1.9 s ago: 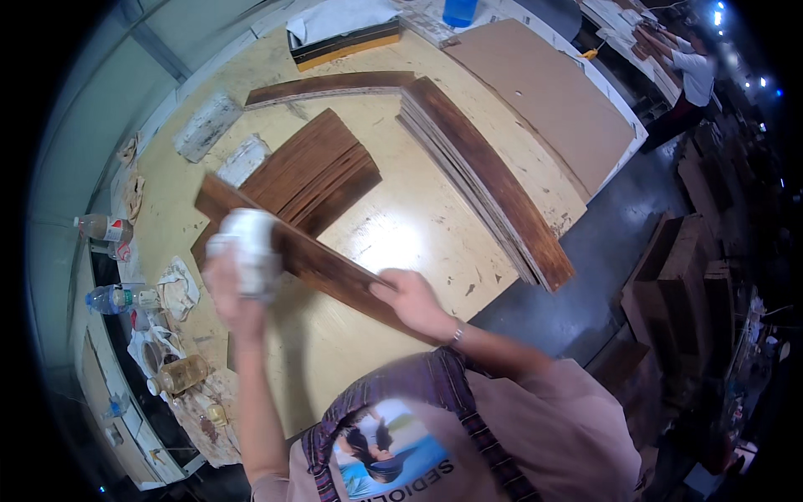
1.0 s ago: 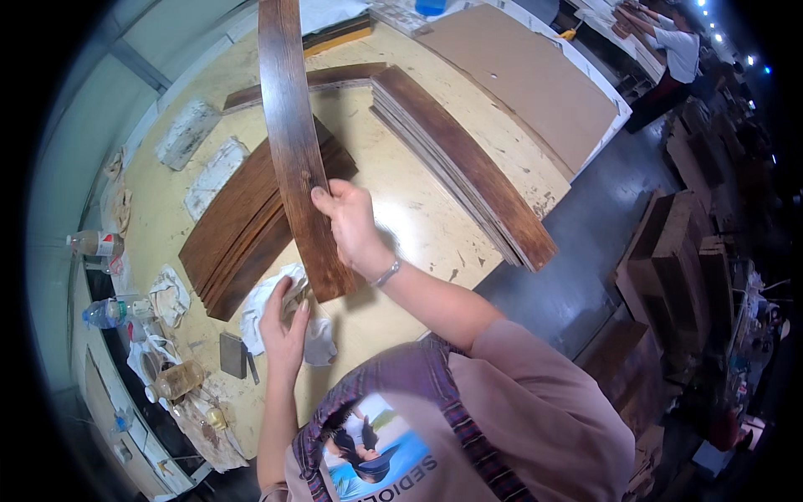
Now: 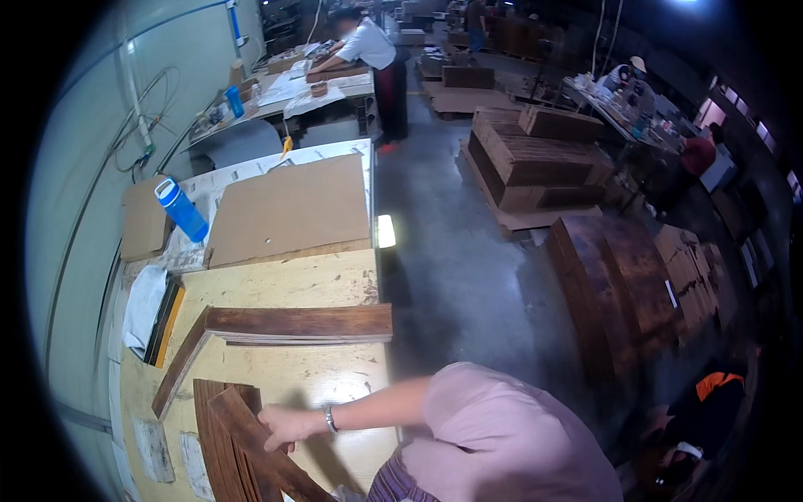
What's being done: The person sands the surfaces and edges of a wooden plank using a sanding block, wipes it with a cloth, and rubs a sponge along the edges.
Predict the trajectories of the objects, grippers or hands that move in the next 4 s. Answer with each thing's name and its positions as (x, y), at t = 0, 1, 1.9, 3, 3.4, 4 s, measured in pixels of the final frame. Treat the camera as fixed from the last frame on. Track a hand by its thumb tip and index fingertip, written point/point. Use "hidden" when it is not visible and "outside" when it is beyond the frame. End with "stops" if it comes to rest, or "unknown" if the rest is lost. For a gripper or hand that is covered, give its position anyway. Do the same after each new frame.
curved dark wooden plank: (266, 449) (260, 468) outside outside outside outside
left hand: (306, 473)/(305, 468) (324, 477)/(323, 469) outside outside outside outside
right hand: (268, 447)/(274, 436) (289, 484)/(285, 479) (358, 499)/(367, 496) outside outside/(386, 500) outside/(317, 501)

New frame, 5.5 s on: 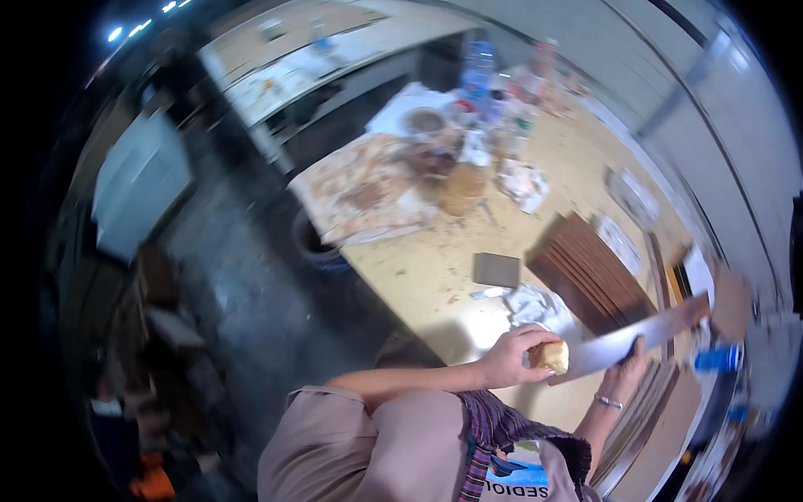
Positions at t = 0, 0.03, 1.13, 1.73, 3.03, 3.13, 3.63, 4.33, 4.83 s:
curved dark wooden plank: (631, 341) (630, 338) (624, 315) (658, 377) (659, 416) (661, 414) (660, 410) (647, 416) (647, 404)
yellow sponge: (550, 358) (546, 356) (525, 346) (598, 325) (578, 320) (575, 323) (560, 336) (539, 353) (496, 298)
left hand: (546, 373)/(557, 340) (544, 370)/(553, 337) (530, 356)/(522, 328) (577, 333)/(595, 301) (560, 321)/(584, 309) (553, 335)/(574, 337) (557, 371)/(552, 368) (532, 363)/(539, 357) (526, 365)/(535, 363)
right hand: (641, 337)/(639, 330) (640, 332)/(638, 325) (635, 308)/(628, 295) (665, 373)/(665, 374) (664, 409)/(663, 415) (665, 407)/(665, 412) (661, 402)/(662, 406) (649, 407)/(650, 411) (638, 395)/(641, 399)

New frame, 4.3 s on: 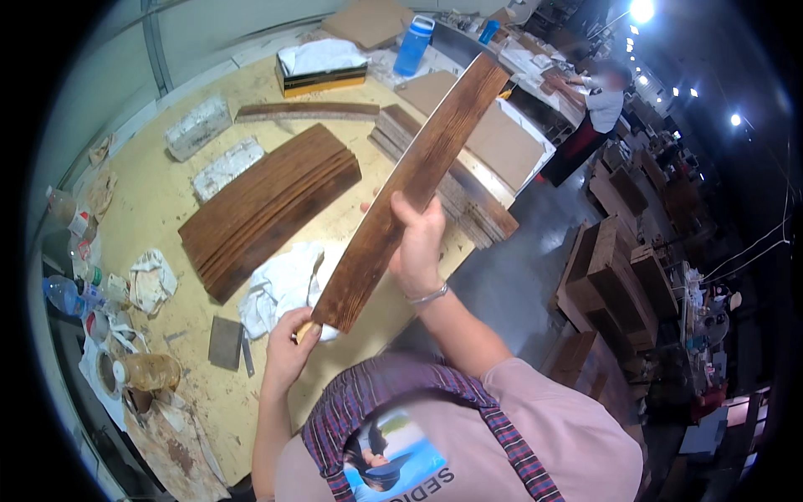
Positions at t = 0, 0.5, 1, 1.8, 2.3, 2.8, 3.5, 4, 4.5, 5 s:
curved dark wooden plank: (408, 192) (394, 186) (393, 231) (363, 284) (360, 277) (350, 285) (346, 292) stops
large white wiping cloth: (289, 289) (289, 289) (289, 289) (289, 289) (290, 283) (191, 257) (170, 266) stops
yellow sponge: (302, 331) (248, 367) (209, 392) (183, 408) stops
thin metal blade: (247, 356) (247, 356) (247, 356) (247, 356) (247, 356) (247, 356) (250, 351) (266, 374) stops
left hand: (316, 331)/(313, 316) (320, 334)/(321, 318) (217, 392)/(204, 375) (235, 388)/(226, 377) (291, 321)/(281, 287) (197, 298)/(184, 286) (256, 352)/(246, 346) (249, 360)/(250, 355) (275, 372)/(272, 357) (278, 379)/(272, 364)
right hand: (395, 192)/(403, 185) (376, 203)/(385, 194) (386, 227)/(389, 222) (367, 272)/(369, 274) (361, 272)/(365, 274) (347, 282)/(349, 280) (346, 326)/(346, 318) (331, 353)/(317, 338) (330, 359)/(304, 339) (331, 350)/(307, 327)

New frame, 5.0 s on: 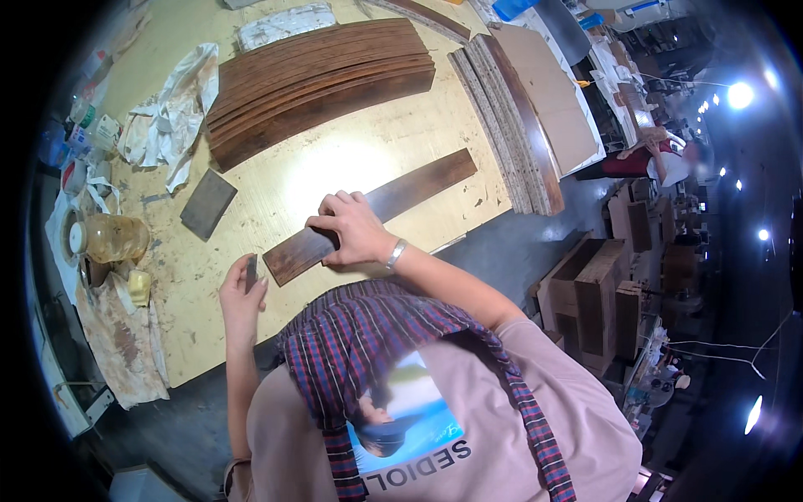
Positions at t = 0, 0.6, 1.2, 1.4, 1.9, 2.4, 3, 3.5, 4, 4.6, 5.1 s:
curved dark wooden plank: (371, 210) (371, 209) (364, 216) (366, 216) (368, 213) (372, 209) (371, 211) (368, 209) (369, 228) (354, 227) (365, 238)
thin metal blade: (251, 272) (263, 251) (273, 266) (276, 270) (285, 283) (269, 251) (289, 292) (252, 259) (456, 191) (484, 221) (489, 205)
left hand: (259, 276)/(256, 257) (264, 262)/(265, 253) (273, 268)/(279, 256) (281, 279)/(287, 272) (282, 288)/(286, 281) (267, 258)/(267, 250) (282, 294)/(282, 286) (246, 264)/(246, 258) (415, 195)/(420, 188) (443, 229)/(452, 228) (438, 200)/(446, 198)
right hand: (330, 261)/(313, 226) (313, 269)/(300, 232) (321, 261)/(302, 230) (322, 260)/(304, 229) (315, 265)/(299, 231) (313, 268)/(299, 232) (313, 272)/(299, 236) (336, 265)/(319, 216) (322, 255)/(325, 230) (309, 249)/(315, 239) (317, 242)/(322, 235)

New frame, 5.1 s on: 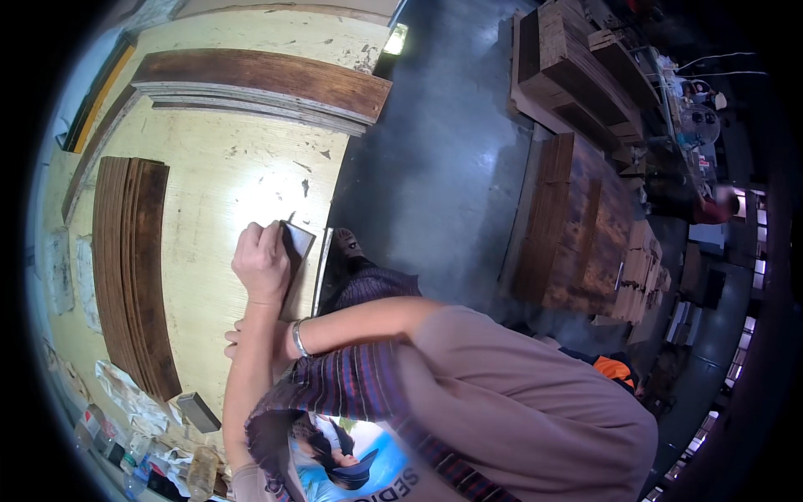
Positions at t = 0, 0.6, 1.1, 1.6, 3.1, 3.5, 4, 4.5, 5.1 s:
curved dark wooden plank: (279, 314) (259, 314) (263, 326) (160, 411) (142, 344) (135, 333) (141, 331) (144, 322) (232, 337)
yellow sponge: (236, 474) (236, 474) (236, 474) (236, 474) (229, 469) (260, 461) (238, 459) (212, 455) (198, 470)
thin metal blade: (289, 221) (310, 250) (216, 430) (230, 455) stops
left hand: (274, 237)/(276, 227) (310, 265)/(313, 258) (226, 439)/(218, 435) (222, 405)/(210, 382) (245, 451)/(214, 460) (272, 450)/(243, 447) (252, 448)/(224, 449) (230, 442)/(199, 446) (213, 459)/(186, 454)
right hand: (254, 367)/(252, 357) (246, 357)/(244, 351) (274, 340)/(261, 329) (197, 420)/(165, 385) (121, 339)/(125, 340) (121, 337)/(118, 326) (121, 323)/(124, 330) (126, 323)/(128, 317) (280, 346)/(271, 328)

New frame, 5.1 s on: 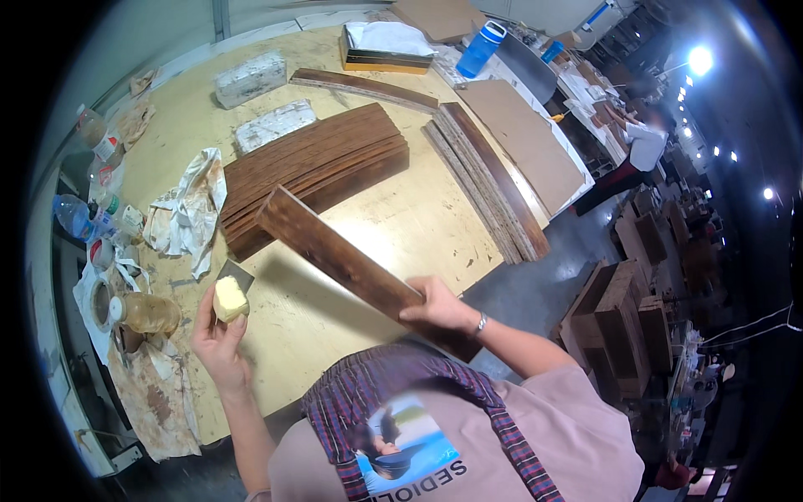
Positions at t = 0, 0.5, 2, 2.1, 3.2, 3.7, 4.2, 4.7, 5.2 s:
curved dark wooden plank: (370, 280) (350, 328) (353, 340) (353, 340) (360, 329) (363, 306) (375, 318) (387, 300) (416, 187)
yellow sponge: (230, 299) (238, 282) (231, 305) (236, 305) (232, 342) (328, 318) (243, 288) (243, 313) (306, 310)
left hand: (242, 315)/(216, 282) (247, 302)/(226, 266) (240, 322)/(221, 290) (244, 323)/(227, 290) (238, 365)/(224, 327) (328, 342)/(327, 294) (259, 312)/(239, 273) (250, 333)/(237, 296) (299, 330)/(285, 288)
right hand: (401, 315)/(402, 303) (402, 354)/(413, 336) (409, 357)/(417, 340) (409, 357)/(417, 339) (408, 357)/(412, 336) (409, 319)/(385, 327) (414, 336)/(407, 339) (418, 312)/(421, 323) (445, 142)/(418, 146)

